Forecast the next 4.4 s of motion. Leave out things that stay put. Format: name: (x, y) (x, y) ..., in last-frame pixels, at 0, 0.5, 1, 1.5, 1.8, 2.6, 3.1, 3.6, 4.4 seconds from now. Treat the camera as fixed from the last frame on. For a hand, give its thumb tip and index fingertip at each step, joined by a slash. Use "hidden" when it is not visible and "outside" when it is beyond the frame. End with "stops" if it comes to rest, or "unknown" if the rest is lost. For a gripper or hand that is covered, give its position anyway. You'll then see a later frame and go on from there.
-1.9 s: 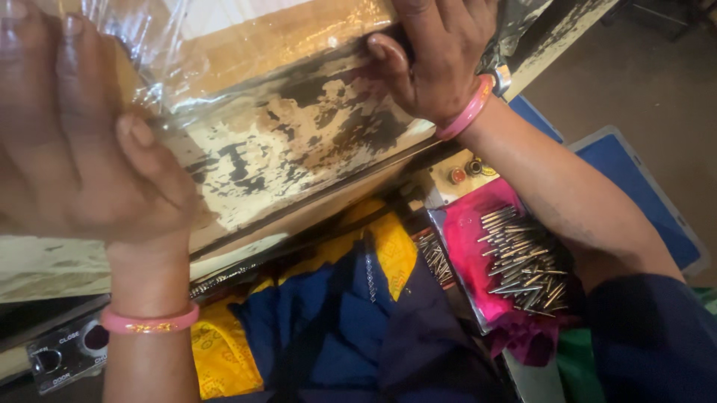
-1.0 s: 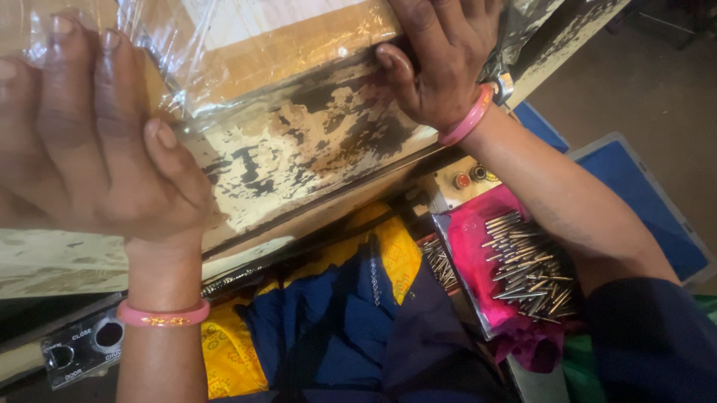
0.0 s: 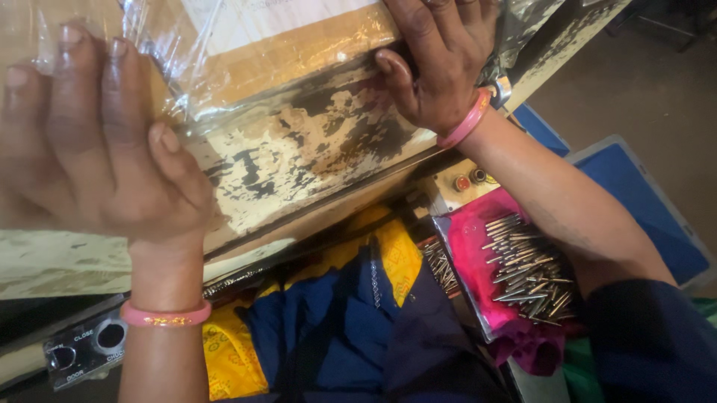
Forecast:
worn sliding machine door with plastic-wrapped cardboard cover: (205, 123) (205, 123) (205, 123) (205, 123) (205, 123) (205, 123) (205, 123) (210, 108) (30, 170)
left hand: (156, 126)/(114, 56) (161, 124)/(120, 57) (153, 113)/(108, 52) (166, 116)/(140, 53) (166, 134)/(139, 61) (357, 184)/(358, 156) (490, 135)/(472, 118) (488, 116)/(474, 105) (275, 216)/(280, 221)
right hand: (387, 51)/outside (379, 47)/outside (379, 52)/outside (384, 66)/(396, 2) (389, 72)/(400, 10) (489, 202)/(485, 194) (499, 225)/(496, 220) (507, 221)/(501, 215) (514, 232)/(513, 227)

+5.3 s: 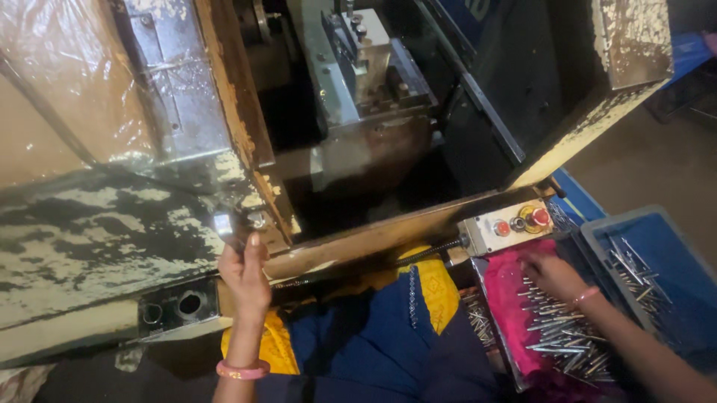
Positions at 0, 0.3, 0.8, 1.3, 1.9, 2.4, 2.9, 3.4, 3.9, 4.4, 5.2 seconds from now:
worn sliding machine door with plastic-wrapped cardboard cover: (62, 179) (26, 173) outside outside outside outside outside outside outside outside outside
small steel pin: hidden hidden (260, 14) (270, 31) (298, 22) (280, 23) hidden hidden hidden hidden hidden
small steel pin: (525, 265) (527, 268) (336, 130) hidden hidden (266, 20) (261, 33) hidden hidden hidden (261, 33)
black rotary selector knob: (151, 315) (151, 315) (151, 315) (151, 315) (151, 315) (151, 315) (151, 315) (151, 315) (137, 338) (127, 356) (139, 309)
left hand: (255, 238)/(258, 250) (254, 238)/(258, 245) (252, 241)/(256, 244) (256, 259)/(258, 255) (256, 263)/(255, 258) (261, 263)/(259, 257) (267, 266)/(264, 260) (234, 273)/(215, 266) (133, 365)/(133, 359) (129, 346)/(126, 342) (237, 272)/(212, 252)
right hand: (525, 270)/(522, 258) (529, 270)/(521, 268) (342, 127)/(335, 131) (280, 38)/(276, 33) (308, 19)/(298, 15) (283, 5)/(271, 15) (280, 22)/(272, 19) (276, 44)/(273, 50) (271, 34)/(265, 43) (262, 25)/(246, 38) (272, 46)/(274, 55)

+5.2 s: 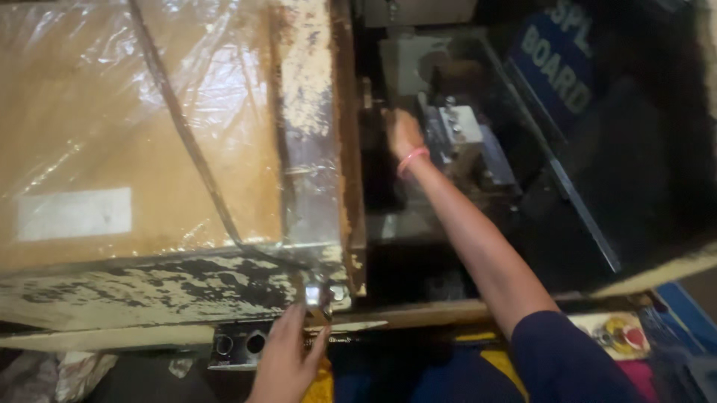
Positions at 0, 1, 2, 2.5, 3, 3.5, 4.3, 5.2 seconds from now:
worn sliding machine door with plastic-wrapped cardboard cover: (90, 235) (360, 225) (368, 229) (427, 237) stops
left hand: (320, 331)/(302, 304) (461, 317)/(433, 288) (608, 288)/(608, 275) (474, 284)/(489, 273) (364, 215)/(353, 173) (364, 216)/(362, 172) (369, 222)/(365, 176) (370, 223)/(366, 177)
right hand: (386, 114)/(385, 120) (652, 319)/(655, 317) (628, 372)/(600, 323) (632, 308)/(629, 275) (583, 196)/(578, 139) (606, 193)/(590, 133) (611, 198)/(596, 132) (619, 200)/(602, 133)

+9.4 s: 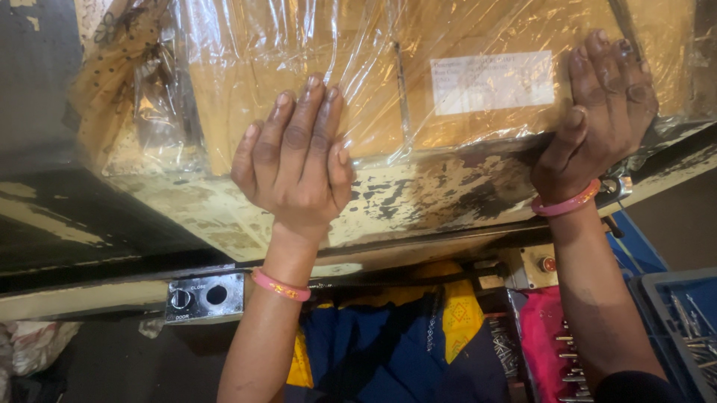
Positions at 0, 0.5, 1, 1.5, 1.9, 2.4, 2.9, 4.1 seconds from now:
worn sliding machine door with plastic-wrapped cardboard cover: (400, 144) (400, 144) (400, 144) (400, 144) (400, 144) (400, 144) (400, 144) (331, 124)
left hand: (338, 140)/(333, 92) (339, 139)/(334, 91) (338, 137)/(332, 89) (338, 136)/(333, 88) (335, 134)/(332, 88) (322, 129)/(317, 74) (299, 129)/(295, 93) (598, 184)/(581, 168)
right hand: (584, 107)/(567, 49) (585, 106)/(568, 50) (583, 105)/(568, 50) (583, 105)/(571, 48) (582, 105)/(569, 50) (573, 115)/(572, 63) (563, 154)/(576, 123) (560, 305)/(553, 290)

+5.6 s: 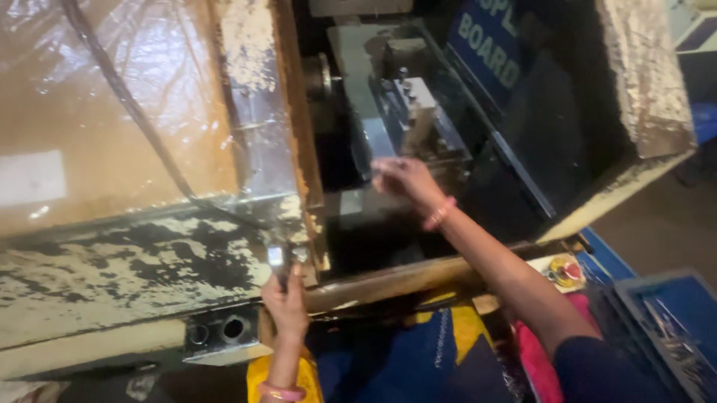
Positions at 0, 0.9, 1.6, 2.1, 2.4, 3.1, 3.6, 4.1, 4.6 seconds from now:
worn sliding machine door with plastic-wrapped cardboard cover: (73, 196) (43, 174) (50, 174) outside (33, 223) (33, 223) (33, 223) (33, 223) (142, 206)
small steel pin: (337, 78) (344, 79) (354, 84) hidden hidden hidden hidden hidden hidden
small steel pin: (378, 174) hidden (344, 81) hidden hidden hidden hidden (334, 85) hidden
black rotary selector knob: (198, 334) (198, 334) (198, 334) (198, 334) (195, 344) (190, 365) (184, 359) (197, 348) (220, 328)
left hand: (297, 266)/(297, 278) (293, 280)/(294, 280) (289, 285)/(291, 280) (302, 278)/(298, 272) (247, 311)/(226, 305) (190, 357)/(187, 355) (188, 354)/(182, 347) (223, 324)/(208, 312) (290, 269)/(234, 254)
right hand: (385, 166)/(377, 169) (358, 78)/(362, 71) (354, 68)/(344, 77) (337, 71)/(330, 81) (345, 75)/(343, 89) (321, 78)/(316, 85) (327, 78)/(322, 92) (335, 84)/(336, 97) (374, 157)/(384, 163)

